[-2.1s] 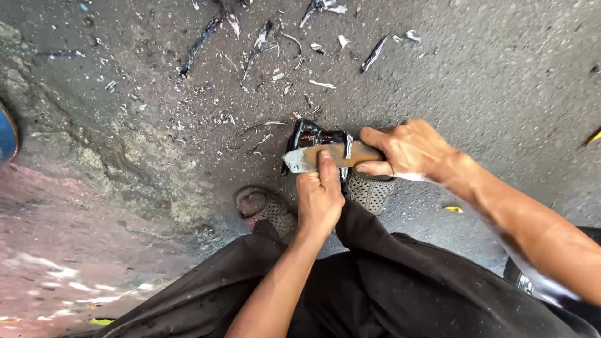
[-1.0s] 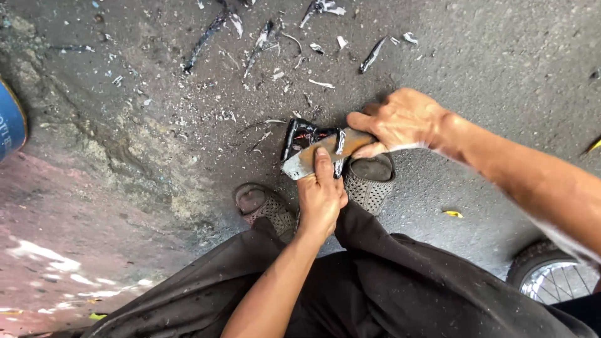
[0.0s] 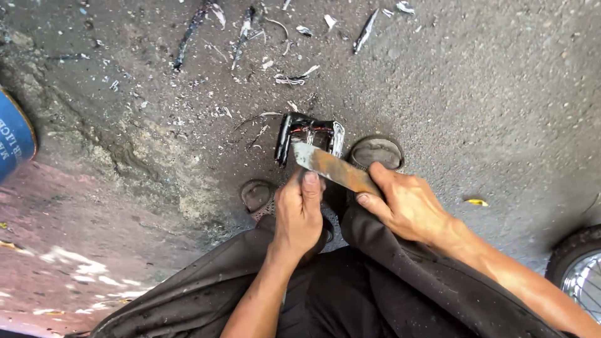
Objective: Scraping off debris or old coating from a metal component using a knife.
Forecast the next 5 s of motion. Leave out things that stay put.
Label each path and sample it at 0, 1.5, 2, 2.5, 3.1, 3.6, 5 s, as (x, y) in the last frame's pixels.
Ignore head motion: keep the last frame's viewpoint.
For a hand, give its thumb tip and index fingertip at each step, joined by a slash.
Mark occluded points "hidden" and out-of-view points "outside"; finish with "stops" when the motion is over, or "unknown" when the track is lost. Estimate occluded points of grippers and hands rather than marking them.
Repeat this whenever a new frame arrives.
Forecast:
rusty flat-bladed knife: (347, 176) (360, 133) (340, 147) (330, 181) (329, 183) (359, 116) (371, 168)
black pronged metal mixer with long rod: (310, 139) (315, 205) stops
left hand: (312, 173)/(320, 186) (335, 211)/(365, 116) (344, 142)/(318, 133) (333, 166)/(312, 158) (330, 172)/(305, 167) (290, 231)/(259, 238) (370, 157)/(347, 146)
right hand: (360, 197)/(379, 185) (367, 143)/(380, 142) (345, 151)/(365, 146) (338, 175)/(351, 171) (333, 183)/(350, 179) (386, 119)/(392, 128) (376, 165)/(391, 166)

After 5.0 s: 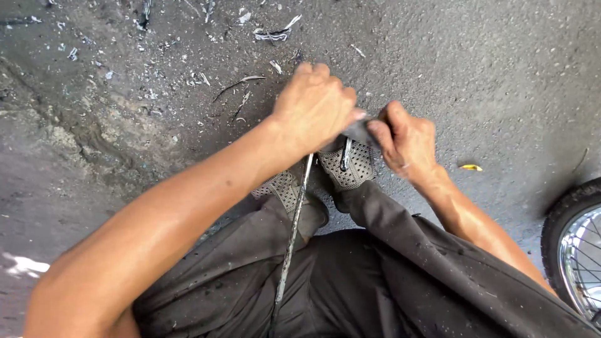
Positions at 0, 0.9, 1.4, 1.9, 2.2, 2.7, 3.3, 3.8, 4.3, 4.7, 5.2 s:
rusty flat-bladed knife: (361, 131) (340, 151) (338, 149) (339, 151) (338, 151) (355, 123) (352, 112) (349, 121) (344, 142) (339, 147) (348, 91)
left hand: (358, 117)/(332, 108) (338, 134)/(321, 128) (340, 136)/(323, 127) (343, 133)/(322, 128) (341, 135)/(320, 128) (360, 103)/(338, 97) (358, 91)/(342, 78) (356, 106)/(341, 95) (349, 131)/(333, 121) (341, 129)/(320, 123) (333, 155)/(316, 148)
right hand: (365, 128)/(382, 127) (351, 140)/(356, 143) (349, 143)/(356, 148) (348, 144)/(354, 150) (349, 147)/(354, 153) (367, 116)/(377, 119) (359, 107)/(371, 115) (355, 125)/(366, 130) (354, 138)/(364, 139) (349, 146)/(358, 140) (365, 105)/(375, 109)

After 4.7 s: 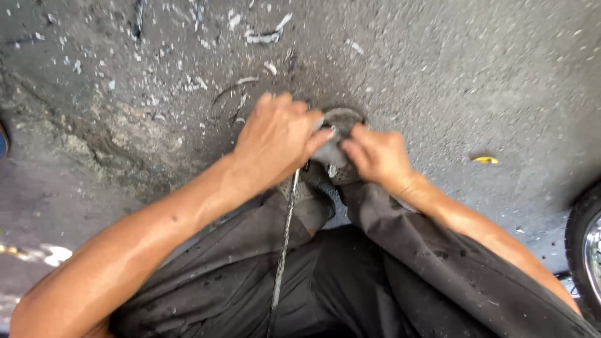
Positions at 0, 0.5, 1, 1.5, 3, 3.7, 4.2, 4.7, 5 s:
rusty flat-bladed knife: (332, 152) (342, 92) (370, 75) (383, 89) (405, 42) outside outside outside outside
black pronged metal mixer with long rod: (296, 180) (296, 180) (295, 151) (261, 113) (205, 29) (251, 9) (215, 43) stops
left hand: (331, 136)/(310, 129) (319, 166)/(303, 157) (295, 187)/(275, 182) (269, 141)/(271, 151) (216, 105)/(253, 126) (263, 64)/(286, 76) (182, 48)/(163, 62) outside outside
right hand: (345, 150)/(354, 144) (359, 107)/(372, 111) (383, 95)/(388, 109) (400, 94)/(414, 100) (391, 93)/(409, 86) (368, 25)/(391, 2) outside outside outside

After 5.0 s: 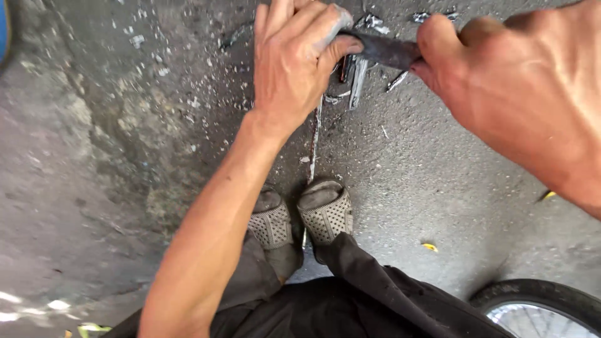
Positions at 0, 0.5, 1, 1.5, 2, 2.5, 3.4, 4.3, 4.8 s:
rusty flat-bladed knife: (394, 53) (390, 77) (414, 147) (395, 147) (376, 90) (380, 66) (392, 88) (375, 73) (384, 92)
black pronged metal mixer with long rod: (318, 111) (318, 111) (318, 111) (312, 82) (316, 127) stops
left hand: (359, 47)/(346, 18) (360, 57)/(346, 40) (342, 113)/(325, 93) (344, 106)/(342, 108) (313, 102)/(297, 76) (395, 47)/(364, 33) (367, 86)/(342, 73) (351, 63)/(336, 48) (358, 81)/(341, 55)
right hand: (411, 68)/(466, 56) (405, 100)/(459, 83) (415, 179)/(441, 178) (387, 180)/(392, 171) (390, 109)/(404, 106) (372, 78)/(398, 72) (390, 110)/(436, 94) (388, 90)/(436, 62) (389, 116)/(441, 95)

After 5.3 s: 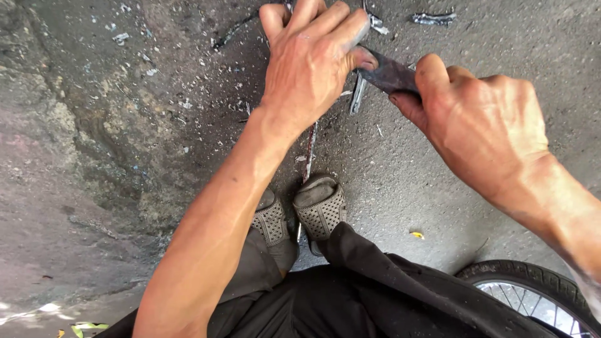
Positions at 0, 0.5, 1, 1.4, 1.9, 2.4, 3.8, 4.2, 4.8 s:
rusty flat-bladed knife: (394, 77) (388, 91) (396, 69) (391, 89) (377, 107) (365, 109) (351, 136) (376, 127) (346, 106)
black pronged metal mixer with long rod: (314, 131) (314, 131) (314, 131) (310, 139) (314, 139) (319, 138) (349, 62) (343, 89) (351, 88)
left hand: (371, 60)/(363, 19) (377, 63)/(373, 38) (365, 59)/(365, 29) (362, 71)/(365, 49) (365, 75)/(370, 52) (361, 81)/(371, 66) (348, 68)/(341, 55) (356, 53)/outside (367, 141)/(366, 12)
right hand: (399, 102)/(444, 90) (389, 113)/(419, 97) (405, 96)/(428, 63) (398, 122)/(418, 92) (373, 132)/(399, 116) (357, 135)/(378, 124) (357, 156)/(379, 144) (358, 157)/(355, 131) (341, 138)/(349, 115)

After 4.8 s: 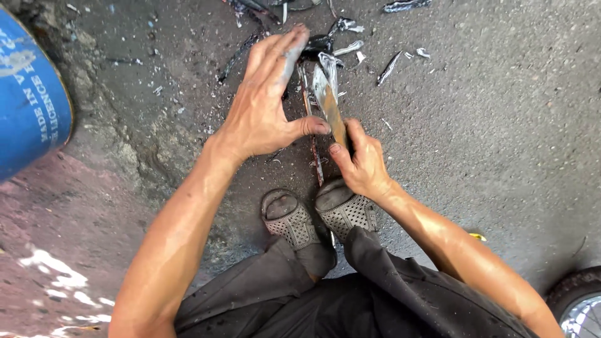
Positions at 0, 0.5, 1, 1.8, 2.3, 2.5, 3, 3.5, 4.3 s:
rusty flat-bladed knife: (332, 113) (330, 110) (334, 110) (409, 99) (375, 114) (354, 126) (331, 119) (340, 98) (346, 117)
black pronged metal mixer with long rod: (306, 96) (309, 96) (316, 99) (308, 81) (316, 106) (316, 106) (314, 83) (329, 89) (341, 114)
left hand: (330, 141)/(302, 31) (336, 134)/(309, 31) (349, 128)/(319, 45) (338, 109)/(332, 82) (310, 100)/(299, 85) (305, 65)/(306, 24) (344, 158)/(313, 47) (369, 132)/(331, 51) (366, 141)/(341, 37)
right hand: (331, 143)/(340, 120) (330, 145)/(337, 130) (331, 142)/(344, 117) (399, 123)/(367, 116) (357, 135)/(356, 113) (354, 132)/(364, 122) (347, 127)/(352, 122) (347, 120)/(355, 106) (349, 123)/(360, 104)

